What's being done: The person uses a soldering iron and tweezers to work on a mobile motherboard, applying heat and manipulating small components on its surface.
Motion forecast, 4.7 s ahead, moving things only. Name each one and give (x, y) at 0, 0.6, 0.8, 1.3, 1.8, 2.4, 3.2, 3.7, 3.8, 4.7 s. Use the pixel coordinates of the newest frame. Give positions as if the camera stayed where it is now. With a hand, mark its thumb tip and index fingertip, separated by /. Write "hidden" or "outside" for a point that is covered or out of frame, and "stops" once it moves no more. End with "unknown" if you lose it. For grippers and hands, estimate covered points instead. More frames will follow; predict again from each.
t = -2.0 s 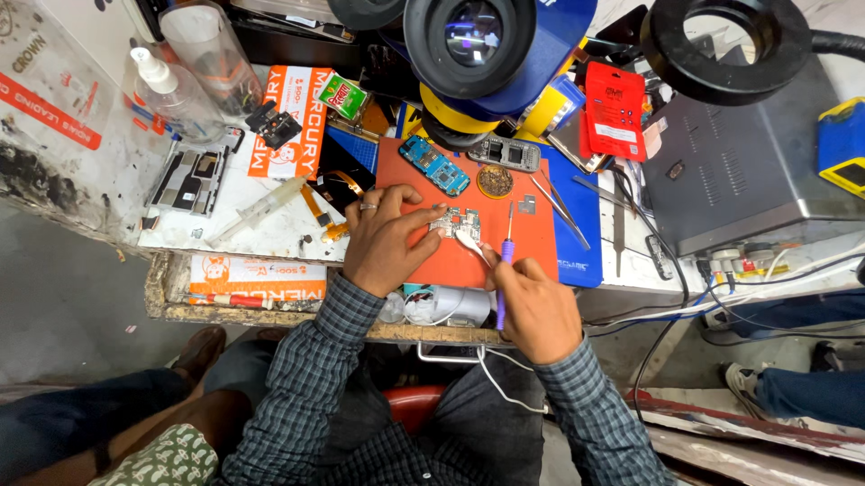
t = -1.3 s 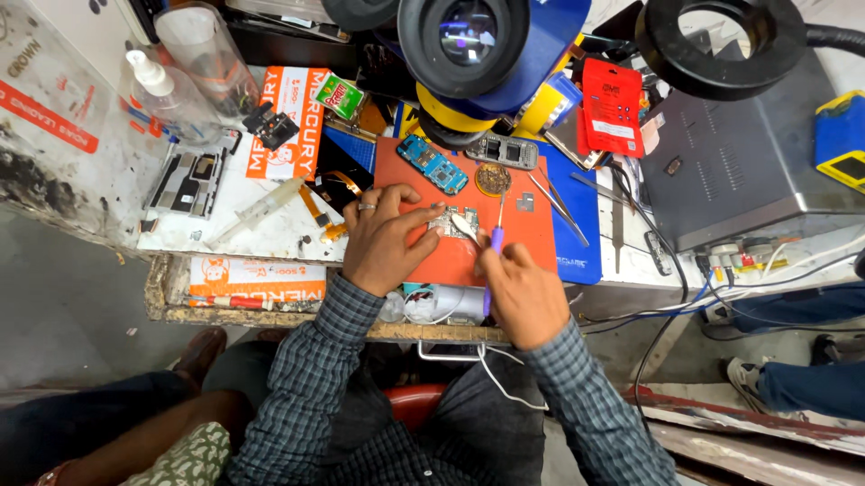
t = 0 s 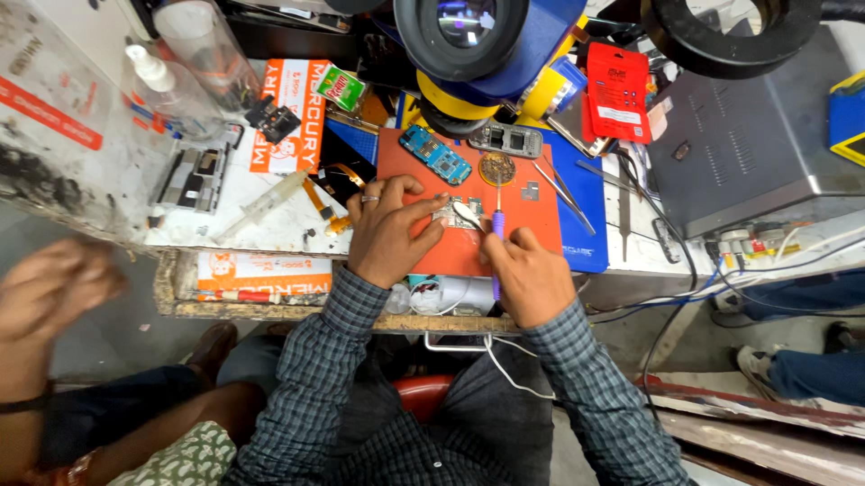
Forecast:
purple-handled blade tool: (497, 228) (504, 231) (521, 235) (503, 228) (489, 225) (499, 246) (495, 250) (506, 237) (491, 225) (500, 255)
white and purple toothbrush: (482, 229) (489, 233) (501, 233) (487, 228) (473, 224) (483, 241) (478, 242) (482, 230) (473, 223) (479, 250)
right hand: (500, 268)/(492, 248) (508, 274)/(497, 255) (518, 272)/(512, 254) (502, 270)/(494, 255) (494, 272)/(482, 246) (500, 288)/(488, 269) (496, 293)/(482, 267) (505, 281)/(486, 243) (496, 271)/(481, 250) (500, 302)/(480, 261)

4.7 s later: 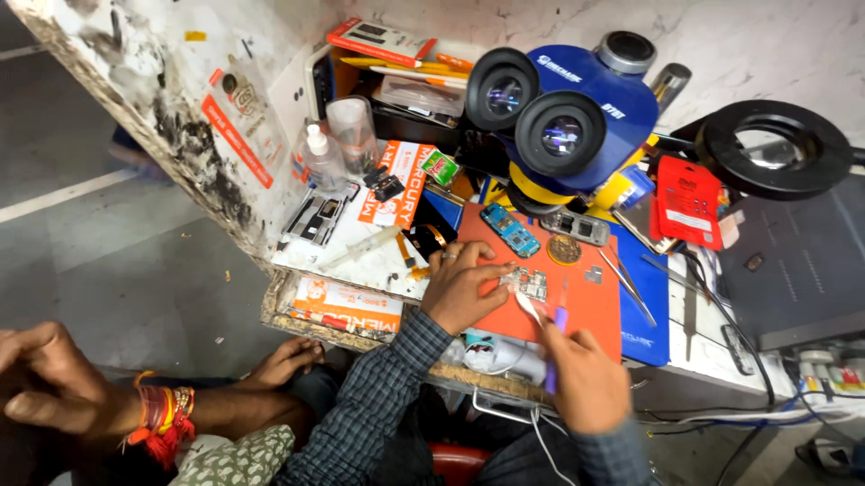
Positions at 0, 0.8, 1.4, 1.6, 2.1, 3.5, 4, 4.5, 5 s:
purple-handled blade tool: (560, 324) (662, 344) (542, 341) (542, 337) (541, 335) stops
white and purple toothbrush: (539, 321) (662, 303) (661, 295) stops
left hand: (505, 290)/(509, 267) (498, 299)/(497, 268) (499, 305)/(488, 275) stops
right hand: (555, 370)/(541, 325) (659, 352)/(653, 333) (541, 344)/(552, 343) stops

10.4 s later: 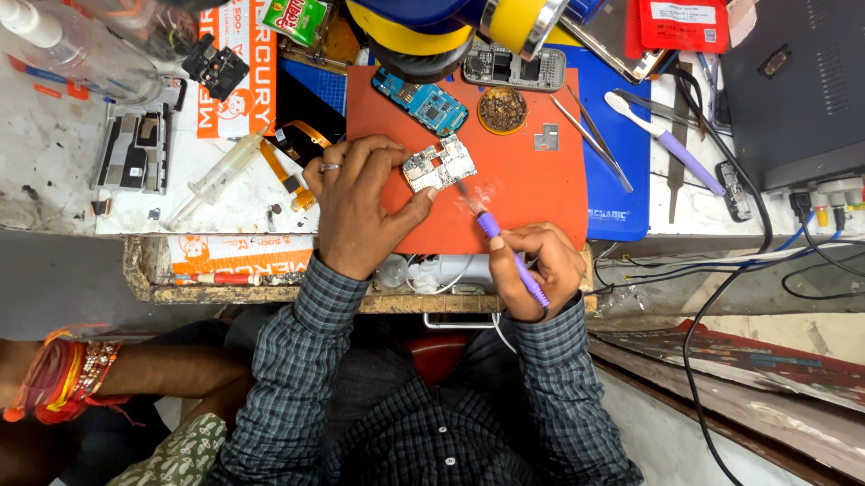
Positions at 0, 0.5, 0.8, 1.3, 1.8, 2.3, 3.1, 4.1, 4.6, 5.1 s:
purple-handled blade tool: (493, 234) (497, 228) (493, 232) (494, 226) (491, 228) (491, 226) (515, 234) (502, 227) stops
right hand: (496, 239)/(509, 243) (498, 236)/(510, 239) (495, 238)/(509, 240) (496, 235)/(508, 237) (493, 236)/(505, 237) (493, 236)/(504, 235) (515, 233)/(525, 236) (503, 231)/(512, 234) stops

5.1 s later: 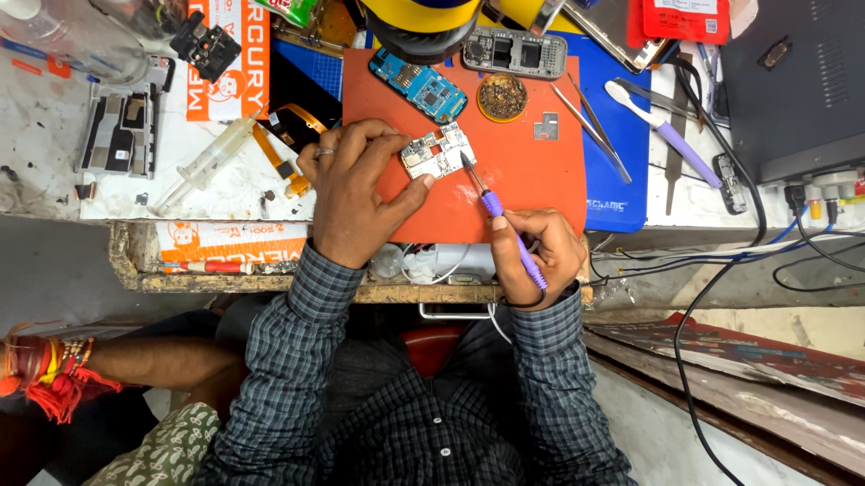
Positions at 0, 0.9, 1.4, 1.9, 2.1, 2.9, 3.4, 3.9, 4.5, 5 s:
right hand: (500, 219)/(511, 222) (502, 218)/(513, 222) (506, 215)/(516, 219) stops

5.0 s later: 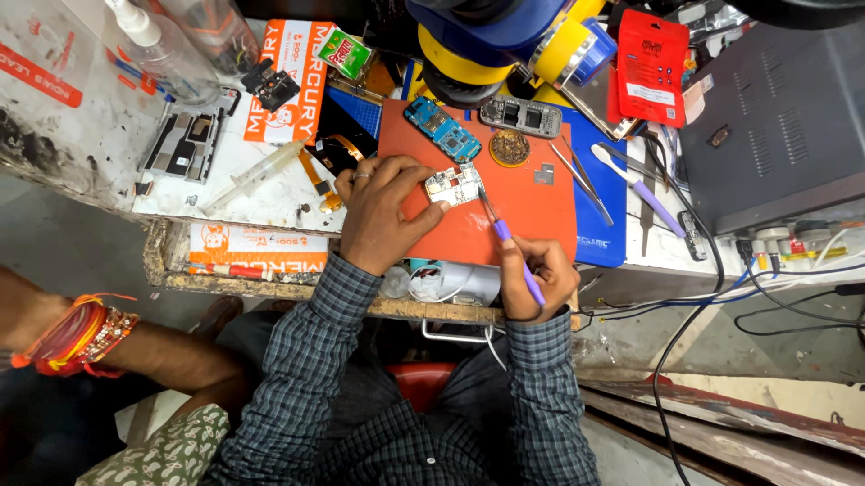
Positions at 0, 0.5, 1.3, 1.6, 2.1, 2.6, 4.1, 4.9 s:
phone motherboard with silver shields: (454, 185) (455, 182) (452, 183) (453, 182) (454, 182) (456, 181) (465, 175) (464, 170)
left hand: (444, 208)/(427, 177) (446, 208)/(429, 175) (437, 200)/(431, 163) (435, 196)/(433, 157) (434, 197)/(433, 159) (438, 197)/(431, 160) (451, 194)/(441, 155) (445, 191)/(439, 154)
right hand: (510, 242)/(516, 247) (512, 240)/(517, 244) (495, 248)/(507, 240) (497, 244)/(516, 240) (506, 239)/(517, 231) (506, 233)/(524, 231) (515, 234)/(527, 238) (516, 233)/(531, 234)

